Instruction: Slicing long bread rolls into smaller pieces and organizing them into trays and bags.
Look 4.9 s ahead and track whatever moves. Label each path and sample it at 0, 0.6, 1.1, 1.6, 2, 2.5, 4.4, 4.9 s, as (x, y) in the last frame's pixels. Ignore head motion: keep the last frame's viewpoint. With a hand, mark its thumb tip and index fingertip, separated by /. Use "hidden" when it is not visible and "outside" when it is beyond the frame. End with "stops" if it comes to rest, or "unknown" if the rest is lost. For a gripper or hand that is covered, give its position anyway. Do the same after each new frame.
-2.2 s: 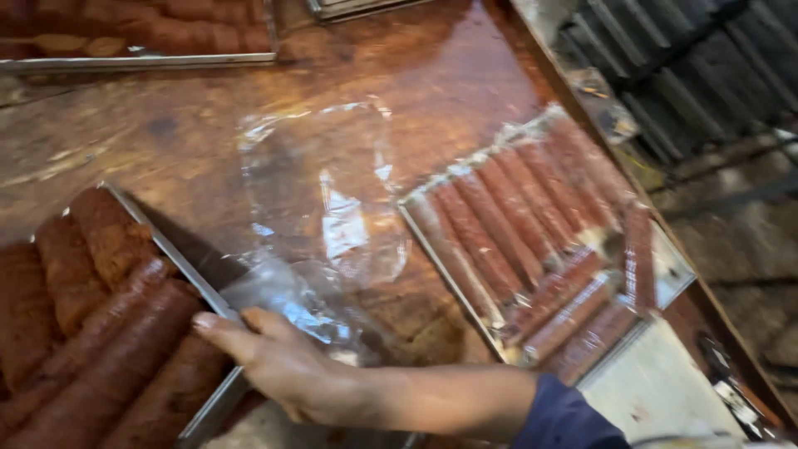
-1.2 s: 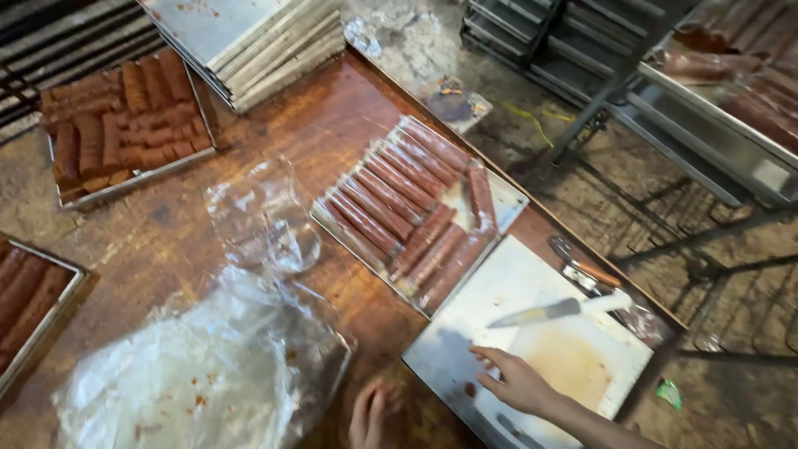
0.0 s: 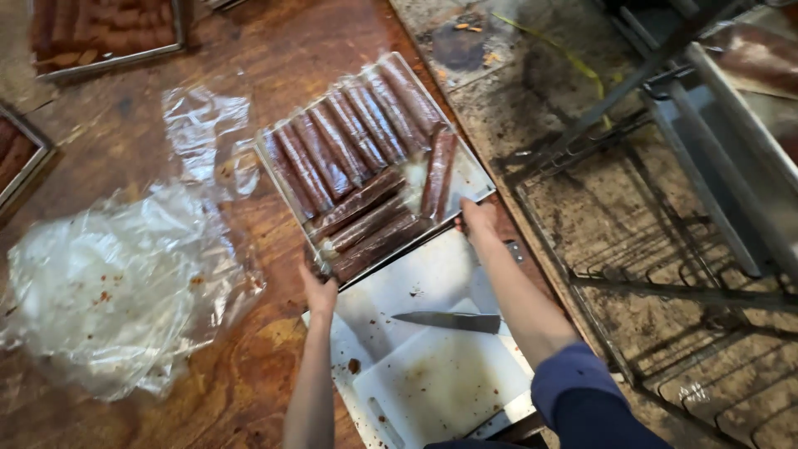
plastic-wrapped brown roll: (380, 247) (380, 247) (372, 251) (315, 369) hidden hidden (321, 384) (321, 384)
pair of plastic-wrapped brown rolls: (362, 212) (362, 212) (362, 212) (362, 212) (362, 212) (353, 209) (286, 403) (286, 403)
pair of plastic-wrapped brown rolls: (297, 172) (297, 172) (297, 172) (297, 172) (297, 172) (297, 172) (297, 172) (297, 150)
left hand: (333, 271)/(302, 252) (366, 263)/(362, 225) (368, 279)/(363, 222) (335, 382)/(290, 371) (355, 347)/(325, 327) (363, 237)/(353, 184) (317, 150)/(270, 147) (294, 110)/(265, 115)
right hand: (459, 205)/(461, 211) (482, 315)/(479, 310) (484, 408)/(481, 386) (481, 396)/(480, 381) (479, 401)/(484, 378) (484, 414)/(485, 393) (495, 404)/(489, 387) unknown

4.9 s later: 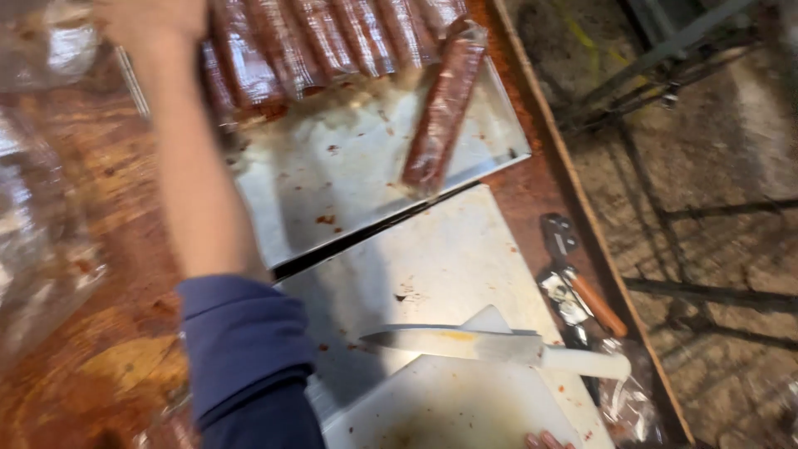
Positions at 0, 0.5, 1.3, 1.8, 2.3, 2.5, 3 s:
pair of plastic-wrapped brown rolls: (199, 62) (171, 49) outside outside stops
pair of plastic-wrapped brown rolls: (268, 47) (268, 47) (268, 47) (268, 47) (241, 38) (233, 46) outside
left hand: outside (203, 44)/outside outside (146, 383)/outside (311, 64)/(202, 15) (297, 94)/(205, 17) outside

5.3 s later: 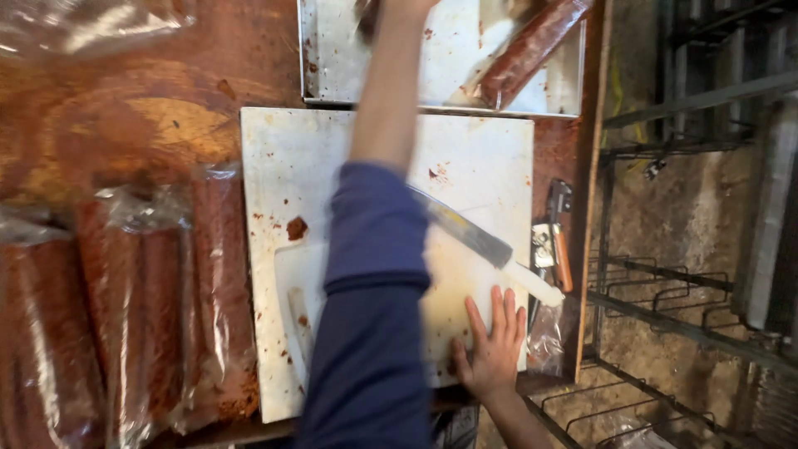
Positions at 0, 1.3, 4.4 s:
long brown bread roll: hidden (349, 242) (473, 310)
right hand: (456, 336)/(468, 299) (424, 360)/(408, 333) (486, 408)/(458, 350)

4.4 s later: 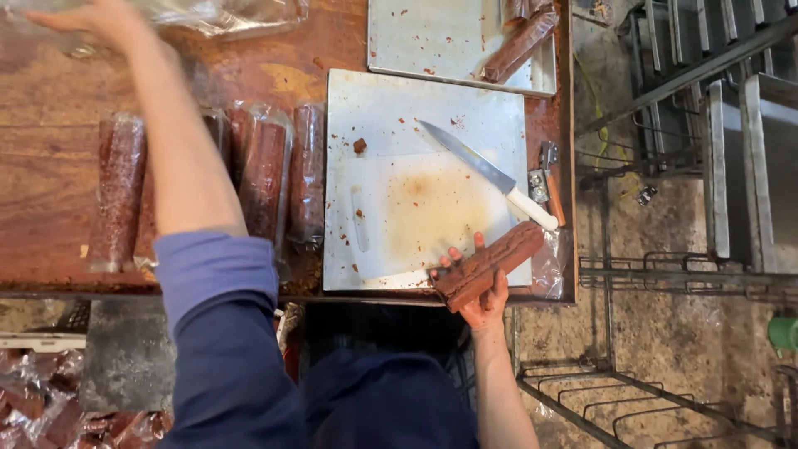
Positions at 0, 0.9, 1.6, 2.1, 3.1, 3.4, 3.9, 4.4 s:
long brown bread roll: (489, 266) (445, 235) (440, 232) stops
white-handled knife: (491, 176) (482, 170) (503, 222) (488, 233) (490, 246) (490, 245) (468, 215) (480, 271)
left hand: (92, 1)/(42, 25) (438, 255)/(455, 201) (472, 238)/(502, 203) (473, 236)/(507, 208) (461, 240)/(495, 211) (462, 241)/(493, 213) (463, 242)/(492, 209) (466, 240)/(480, 210)
right hand: (502, 269)/(478, 234) (510, 217)/(511, 184) (507, 276)/(514, 272) (495, 286)/(504, 286) (499, 293)/(511, 296) (499, 298)/(512, 302) (477, 257)/(484, 260) (490, 312)/(499, 316)

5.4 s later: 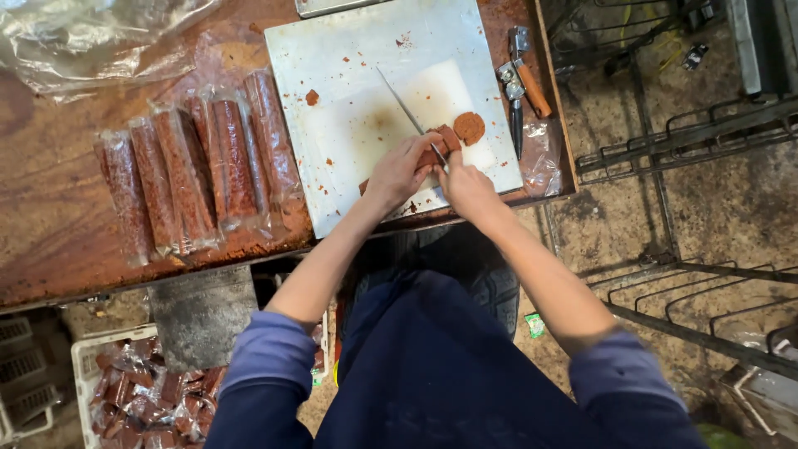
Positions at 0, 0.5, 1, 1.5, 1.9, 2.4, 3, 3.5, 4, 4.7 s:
white-handled knife: (425, 136) (468, 205) (449, 189) (417, 147) (457, 215) (448, 198) (410, 153) (453, 212) (432, 204) (431, 212)
left hand: (430, 169)/(437, 139) (430, 180)/(433, 146) (424, 177)/(431, 145) (421, 176)/(425, 139) (422, 176)/(425, 147) (418, 183)/(414, 159) (416, 181)/(419, 148) (413, 188)/(412, 156) (408, 188)/(418, 158) (413, 182)/(406, 161)
right hand: (437, 174)/(453, 173) (479, 245)/(495, 246) (465, 237)/(481, 235) (429, 186)/(441, 185) (471, 255)/(484, 257) (465, 247)/(482, 246) (422, 193)/(437, 191) (469, 262)/(486, 261) (450, 251)/(467, 254) (445, 249)/(461, 252)

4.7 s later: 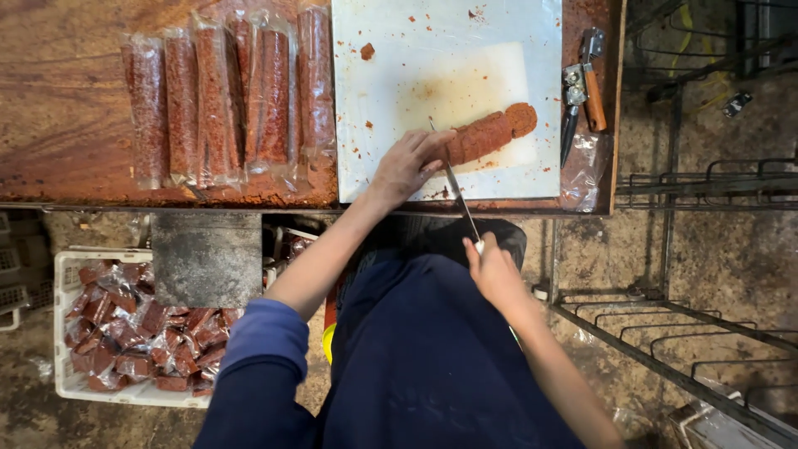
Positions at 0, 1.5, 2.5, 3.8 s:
white-handled knife: (459, 197) (453, 219) (417, 171) (545, 161)
left hand: (446, 162)/(446, 138) (429, 178)/(433, 147) (411, 172)/(417, 151) (503, 140)/(522, 103)
right hand: (465, 238)/(478, 244) (462, 268)/(476, 273) (424, 211)/(437, 209) (545, 207)/(560, 189)

